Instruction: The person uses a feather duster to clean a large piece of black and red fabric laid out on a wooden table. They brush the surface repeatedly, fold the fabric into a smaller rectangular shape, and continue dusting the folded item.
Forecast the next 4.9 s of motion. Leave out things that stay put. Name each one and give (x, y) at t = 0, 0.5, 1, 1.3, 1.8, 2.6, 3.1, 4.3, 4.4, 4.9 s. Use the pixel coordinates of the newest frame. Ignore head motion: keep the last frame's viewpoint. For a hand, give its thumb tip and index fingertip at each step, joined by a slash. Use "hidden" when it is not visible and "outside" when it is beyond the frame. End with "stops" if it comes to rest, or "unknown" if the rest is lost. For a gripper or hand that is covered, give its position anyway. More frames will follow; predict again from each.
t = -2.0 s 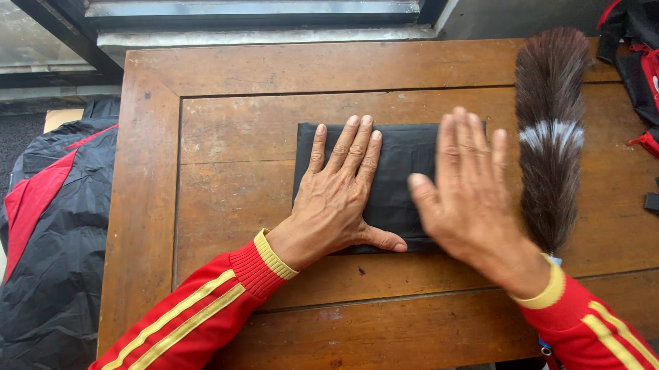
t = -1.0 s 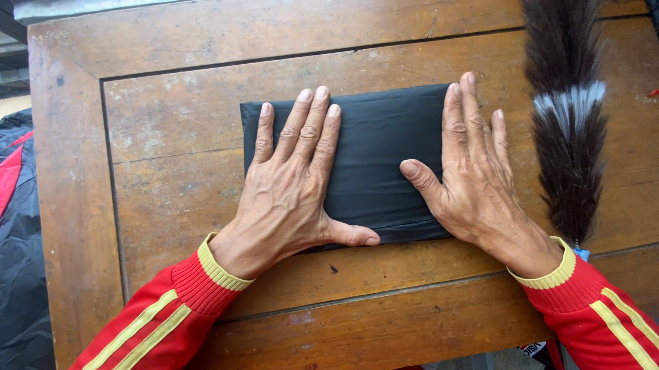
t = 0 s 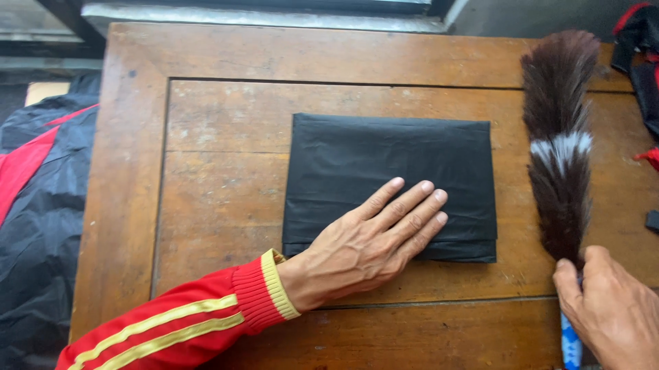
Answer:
brown feather duster with blue handle: (561, 173) (368, 189) (372, 180) (471, 62) (457, 102) (396, 185) (418, 172) (473, 58) (429, 75) (404, 64)
folded black fabric: (390, 188) (392, 186) (391, 188) (371, 153) (370, 151) (366, 155) (374, 149) (365, 176) stops
left hand: (414, 240)/(444, 215) (404, 238)/(440, 216) (408, 236)/(437, 215) (396, 202)/(420, 183) (396, 224)/(410, 215) (400, 290)/(422, 274) (407, 226)/(424, 214) (410, 232)/(431, 211) (409, 234)/(430, 212) (410, 237)/(427, 220)
right hand: (564, 260)/(590, 275) (477, 203)/(454, 175) (468, 175)/(457, 152) (544, 134)/(536, 102) (518, 183)/(500, 154) (490, 221)/(460, 203) (511, 206)/(484, 183) (546, 105)/(543, 84) (508, 106)/(494, 89) (487, 91)/(474, 70)

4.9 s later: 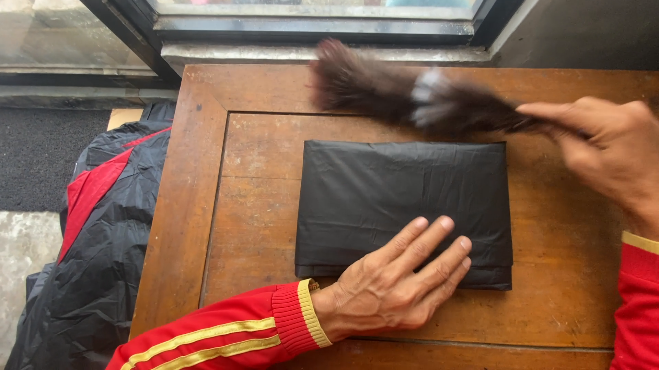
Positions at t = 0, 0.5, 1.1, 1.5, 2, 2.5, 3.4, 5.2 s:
brown feather duster with blue handle: (448, 103) (457, 182) (424, 261) (424, 256) (403, 211) (443, 222) (412, 288) (491, 280)
folded black fabric: (405, 213) (402, 211) (400, 219) (400, 222) (400, 222) (400, 222) (435, 274) (448, 268)
left hand: (451, 282)/(469, 264) (452, 321)/(474, 292) (454, 332)/(481, 308) (458, 335)/(510, 322) (461, 307)/(480, 287) (285, 186)/(279, 157) (365, 298)/(346, 204) (345, 294)/(342, 169)
right hand: (536, 131)/(522, 110) (562, 191)/(527, 173) (540, 243)/(497, 232) (544, 247)/(501, 234) (522, 261)/(501, 223) (451, 355)/(451, 297) outside/(465, 355) outside/(496, 369)

